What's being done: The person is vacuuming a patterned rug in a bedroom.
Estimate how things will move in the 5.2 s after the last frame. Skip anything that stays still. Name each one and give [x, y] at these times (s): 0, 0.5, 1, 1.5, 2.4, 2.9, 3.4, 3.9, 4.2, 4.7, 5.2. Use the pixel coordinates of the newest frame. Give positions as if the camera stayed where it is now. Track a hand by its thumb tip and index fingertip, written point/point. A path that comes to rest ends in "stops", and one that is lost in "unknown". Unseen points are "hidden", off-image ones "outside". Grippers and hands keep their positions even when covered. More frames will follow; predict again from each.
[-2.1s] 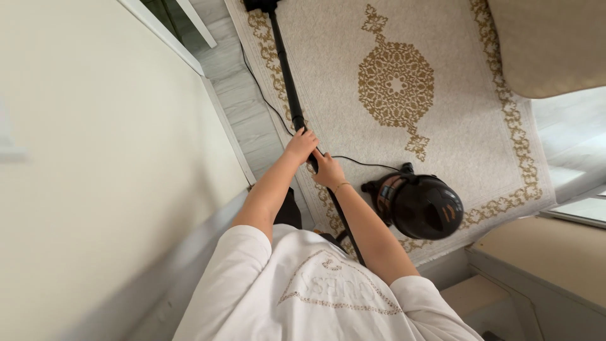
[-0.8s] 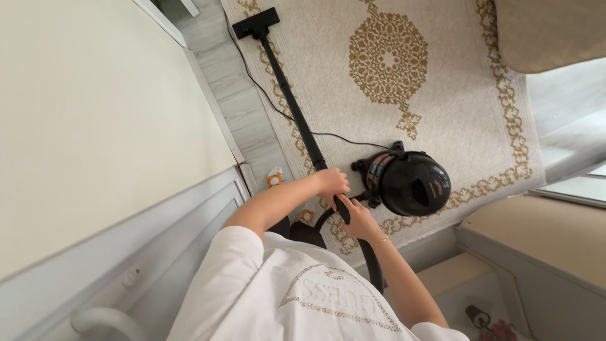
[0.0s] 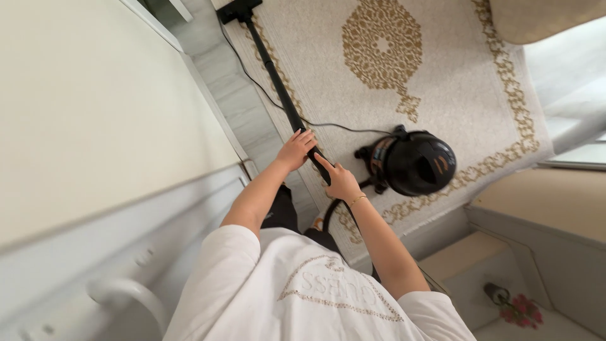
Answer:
black vacuum cleaner wand with floor nozzle: [279, 87] [349, 193] [366, 240] [344, 153] [346, 96] [384, 203] [367, 103] outside outside [378, 89] [383, 186]
left hand: [307, 156]/[316, 141] [377, 261]/[381, 257] outside/[410, 340] [356, 230]/[360, 226] [347, 148]/[358, 130] [398, 267]/[401, 265] [368, 164]/[371, 163] [327, 43]/[321, 29] [330, 40]/[338, 52] [383, 129]/[386, 145] [391, 222]/[385, 224]
right hand: [331, 187]/[316, 154] [418, 317]/[409, 283] outside [382, 279]/[387, 247] [374, 192]/[374, 157] outside/[436, 304] [394, 223]/[393, 192] [340, 84]/[338, 42] [350, 76]/[343, 41] [405, 204]/[403, 170] [406, 324]/[410, 299]

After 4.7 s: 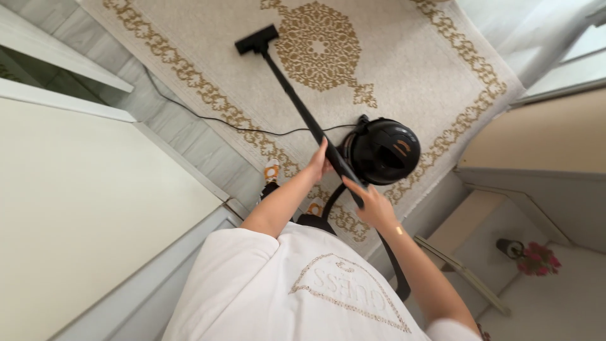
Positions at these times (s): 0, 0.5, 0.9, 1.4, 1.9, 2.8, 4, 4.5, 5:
black vacuum cleaner wand with floor nozzle: [301, 108] [348, 189] [338, 177] [292, 19] outside [293, 88] outside [294, 137] [325, 38]
left hand: [325, 139]/[336, 151] [370, 219]/[366, 223] [365, 217]/[352, 219] [311, 56]/[308, 67] [307, 66]/[301, 71] [311, 166]/[308, 169] [307, 32]/[300, 45] [291, 211]/[289, 209] [323, 106]/[320, 108]
right hand: [361, 208]/[345, 179] [404, 321]/[402, 294] [386, 325]/[391, 294] [307, 105]/[305, 67] [291, 84]/[291, 65] [292, 195]/[298, 168] [285, 65]/[285, 27] [256, 244]/[276, 217] [290, 131]/[310, 103]

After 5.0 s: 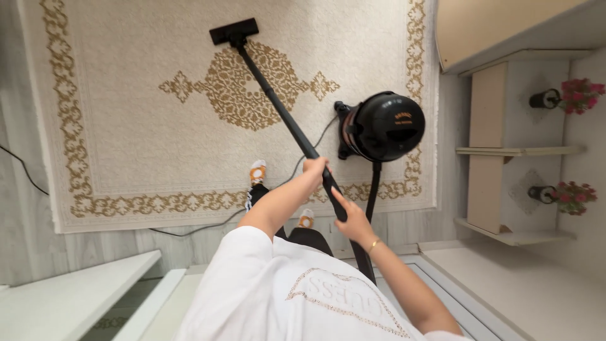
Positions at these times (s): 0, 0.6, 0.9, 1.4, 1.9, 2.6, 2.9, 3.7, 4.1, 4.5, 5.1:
black vacuum cleaner wand with floor nozzle: [287, 117] [222, 11] [251, 42] [326, 162] [326, 135] [310, 11] [311, 53] [354, 203] [289, 112] [246, 65] [330, 148]
left hand: [326, 160]/[326, 164] [251, 59]/[254, 73] [289, 104]/[286, 109] [356, 209]/[353, 209] [358, 196]/[356, 198] [319, 63]/[325, 70] [313, 111]/[316, 84] [391, 260]/[393, 255] [320, 152]/[324, 146] [287, 128]/[284, 104] [373, 200]/[371, 193]
right hand: [338, 221]/[334, 190] [235, 101]/[244, 67] [280, 140]/[283, 106] [359, 273]/[365, 243] [358, 253]/[365, 220] [331, 103]/[336, 59] [331, 147]/[335, 104] [451, 327]/[436, 295] [362, 211]/[348, 179] [303, 141]/[287, 110] [414, 232]/[393, 207]

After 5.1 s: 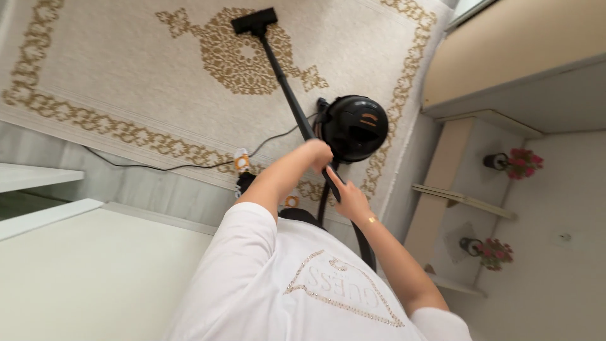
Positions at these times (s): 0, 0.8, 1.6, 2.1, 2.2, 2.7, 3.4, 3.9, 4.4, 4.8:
black vacuum cleaner wand with floor nozzle: [291, 98] [278, 96] [217, 69] [312, 179] [319, 180] [223, 116] [141, 104] [238, 159] [293, 181] [190, 156]
left hand: [316, 171]/[317, 164] [343, 169]/[343, 165] [258, 134]/[261, 120] [383, 245]/[379, 231] [392, 247]/[388, 236] [300, 163]/[300, 156] [213, 151]/[214, 141] [332, 208]/[325, 191] [406, 231]/[395, 216] [295, 194]/[289, 179]
right hand: [341, 204]/[329, 169] [370, 190]/[352, 163] [286, 147]/[257, 120] [423, 263]/[396, 237] [435, 268]/[408, 241] [332, 181]/[304, 161] [228, 165]/[214, 152] [344, 211]/[325, 190] [416, 234]/[396, 213] [303, 198]/[280, 182]

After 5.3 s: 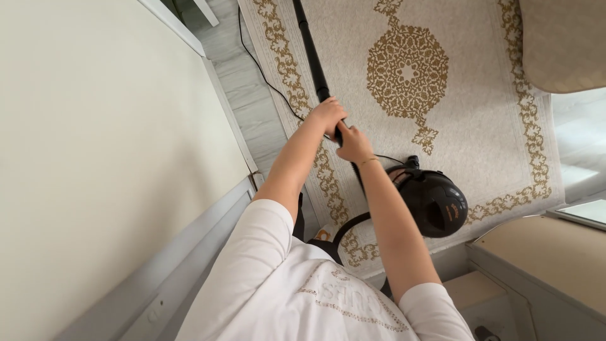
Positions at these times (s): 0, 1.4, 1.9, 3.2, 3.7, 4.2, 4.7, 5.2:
black vacuum cleaner wand with floor nozzle: [312, 52] [336, 161] [289, 98] [358, 227] [321, 107] [291, 30] outside outside
left hand: [334, 140]/[339, 121] [377, 259]/[378, 242] [307, 164]/[316, 149] [369, 280]/[375, 278] [334, 164]/[343, 144] [310, 114]/[318, 96] [318, 14]/outside outside
right hand: [341, 148]/[336, 123] [390, 272]/[385, 246] [325, 196]/[312, 165] outside/[397, 332] [352, 207]/[347, 174] [316, 142]/[311, 104] [332, 38]/outside outside

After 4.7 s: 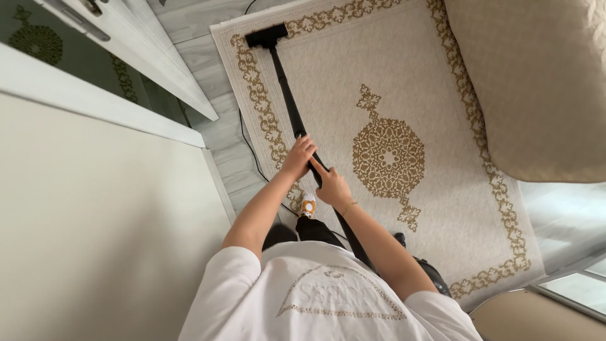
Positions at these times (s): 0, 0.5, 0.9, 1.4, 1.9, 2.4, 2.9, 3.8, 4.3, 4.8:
black vacuum cleaner wand with floor nozzle: [290, 104] [281, 31] outside outside outside outside outside outside outside outside
left hand: [309, 159]/[316, 149] [302, 91]/[307, 73] [298, 24]/[299, 5] [408, 31]/[409, 25] [494, 19]/[499, 9] outside [525, 6]/[532, 3] outside outside outside
right hand: [322, 189]/[312, 157] [320, 112]/[308, 78] [331, 44]/[324, 4] [488, 56]/[475, 24] [566, 41]/[565, 15] outside [599, 5]/outside outside outside outside

